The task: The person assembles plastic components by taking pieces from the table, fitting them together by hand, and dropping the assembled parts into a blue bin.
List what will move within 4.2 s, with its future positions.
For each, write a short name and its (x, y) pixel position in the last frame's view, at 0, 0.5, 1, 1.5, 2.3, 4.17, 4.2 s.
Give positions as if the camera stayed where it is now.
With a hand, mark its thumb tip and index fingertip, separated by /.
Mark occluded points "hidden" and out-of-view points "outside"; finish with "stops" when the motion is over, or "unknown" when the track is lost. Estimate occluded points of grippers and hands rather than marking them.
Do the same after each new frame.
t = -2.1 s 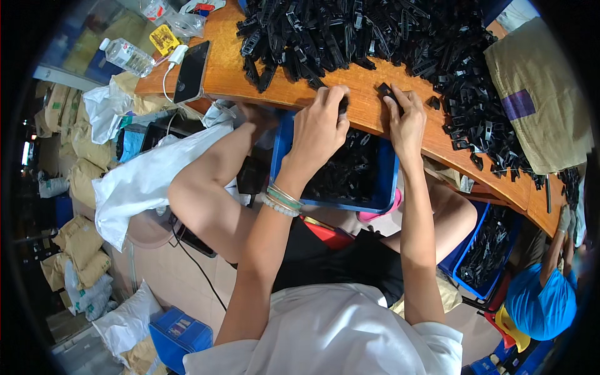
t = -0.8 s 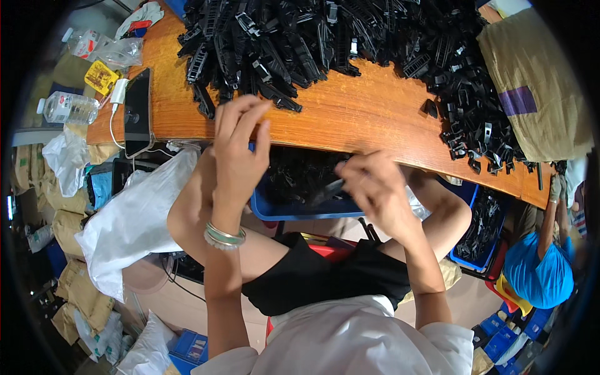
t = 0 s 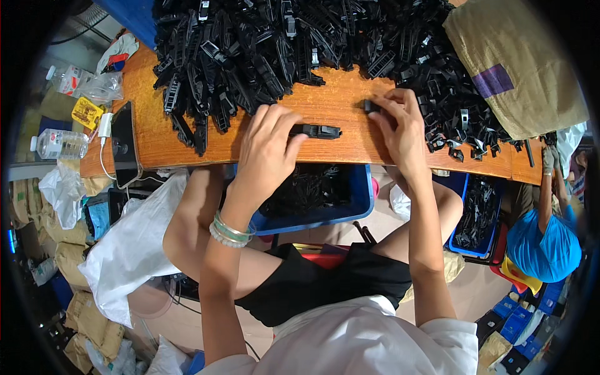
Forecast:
small black plastic cap: (372, 107) (324, 135) hidden hidden hidden hidden hidden
small black plastic cap: hidden hidden (456, 153) (445, 144) (343, 137) hidden hidden
left hand: (302, 138)/(301, 124) (304, 142)/(305, 129) (228, 116)/(240, 91) (301, 141)/(296, 120) (304, 148)/(303, 134) (278, 151)/(271, 146) (270, 150)/(265, 146)
right hand: (377, 114)/(375, 99) (333, 147)/(330, 129) (453, 160)/(459, 147) (445, 151)/(451, 139) (348, 142)/(342, 131) (364, 144)/(365, 131) (361, 142)/(361, 128)

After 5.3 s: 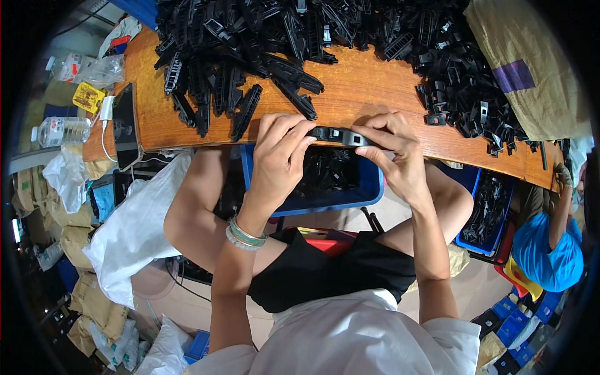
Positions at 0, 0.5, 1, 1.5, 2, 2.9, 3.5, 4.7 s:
long black plastic clip: (295, 97) (295, 97) (300, 99) (313, 113) (332, 126) hidden hidden hidden
small black plastic cap: (435, 119) (435, 119) (435, 119) (370, 108) (366, 125) hidden hidden hidden
long black plastic clip: (299, 76) (299, 76) (299, 76) (299, 76) (299, 76) (345, 112) (333, 116) hidden
small black plastic cap: hidden hidden hidden hidden hidden (415, 90) (364, 117) hidden
long black plastic clip: (246, 112) (246, 112) (246, 112) (246, 112) (246, 112) (246, 112) (246, 112) (285, 110)
left hand: (310, 139)/(312, 123) (312, 140)/(317, 125) (296, 110)/(297, 92) (301, 119)/(292, 109) (322, 132)/(317, 119) (330, 112)/(334, 97) (321, 121)/(319, 106) (265, 122)/(262, 115)
right hand: (359, 152)/(356, 128) (351, 147)/(346, 125) (406, 145)/(410, 131) (371, 119)/(380, 102) (369, 142)/(370, 124) (416, 99)/(423, 95) (368, 126)/(366, 104) (436, 124)/(437, 116)

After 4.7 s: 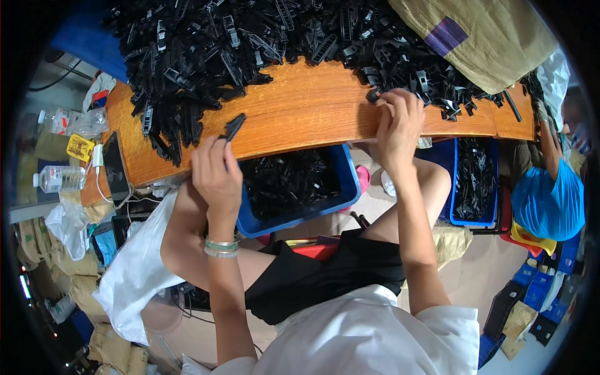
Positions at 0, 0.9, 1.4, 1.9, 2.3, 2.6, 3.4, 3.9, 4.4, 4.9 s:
long black plastic clip: (232, 128) (258, 131) (254, 134) (258, 179) hidden hidden hidden hidden hidden hidden
small black plastic cap: (374, 96) (314, 94) (281, 127) (277, 171) hidden hidden hidden hidden hidden hidden
long black plastic clip: hidden hidden hidden hidden hidden (268, 112) (303, 125) (303, 124) (306, 128) hidden
small black plastic cap: hidden hidden hidden hidden hidden (352, 85) (350, 90) (328, 123) (327, 127) hidden
left hand: (226, 144)/(222, 139) (251, 141)/(244, 132) (250, 145)/(245, 132) (260, 142)/(249, 124) (259, 69)/(248, 53) (270, 128)/(265, 123) (294, 131)/(288, 115) (291, 129)/(289, 118) (296, 132)/(297, 120) (300, 112)/(296, 93)
right hand: (381, 108)/(378, 100) (317, 106)/(316, 93) (295, 135)/(291, 120) (291, 170)/(284, 154) (369, 83)/(371, 69) (354, 100)/(351, 83) (349, 101)/(356, 88) (329, 136)/(329, 119) (333, 138)/(332, 121) (336, 138)/(336, 124)

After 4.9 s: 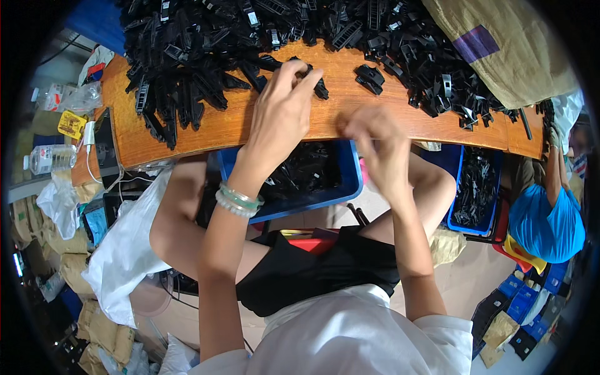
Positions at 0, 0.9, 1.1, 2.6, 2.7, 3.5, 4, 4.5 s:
long black plastic clip: (312, 81) (316, 112) (316, 113) (312, 109) (311, 109) (307, 166) hidden hidden
small black plastic cap: (367, 83) (362, 83) (362, 84) (354, 107) (344, 107) (322, 156) hidden hidden
long black plastic clip: (265, 63) (265, 63) (265, 63) (265, 63) (265, 63) (265, 63) (309, 93) (319, 111)
small black plastic cap: (371, 74) (371, 74) (371, 74) (371, 74) (371, 74) (371, 74) (349, 98) (360, 92)
left hand: (314, 99)/(313, 78) (295, 121)/(298, 107) (296, 120)/(299, 106) (292, 117)/(295, 106) (292, 117)/(295, 106) (289, 99)/(293, 79) (326, 119)/(311, 108) (307, 128)/(310, 114)
right hand: (350, 132)/(352, 117) (374, 80)/(367, 67) (361, 94)/(366, 83) (358, 116)/(359, 103) (349, 120)/(350, 105) (340, 139)/(333, 122) (351, 105)/(357, 90) (360, 103)/(365, 89)

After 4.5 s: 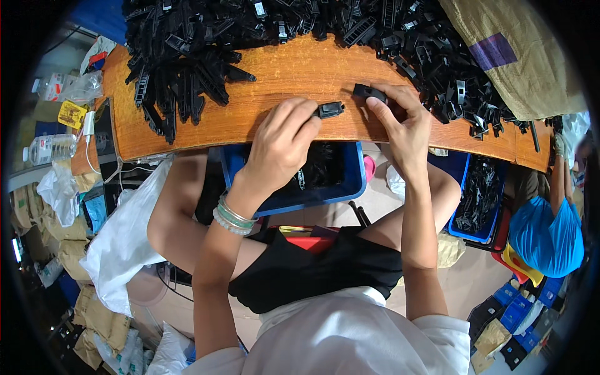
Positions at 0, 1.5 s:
left hand: (310, 127)/(314, 114) (325, 83)/(323, 73)
right hand: (367, 104)/(373, 89) (368, 91)/(376, 78)

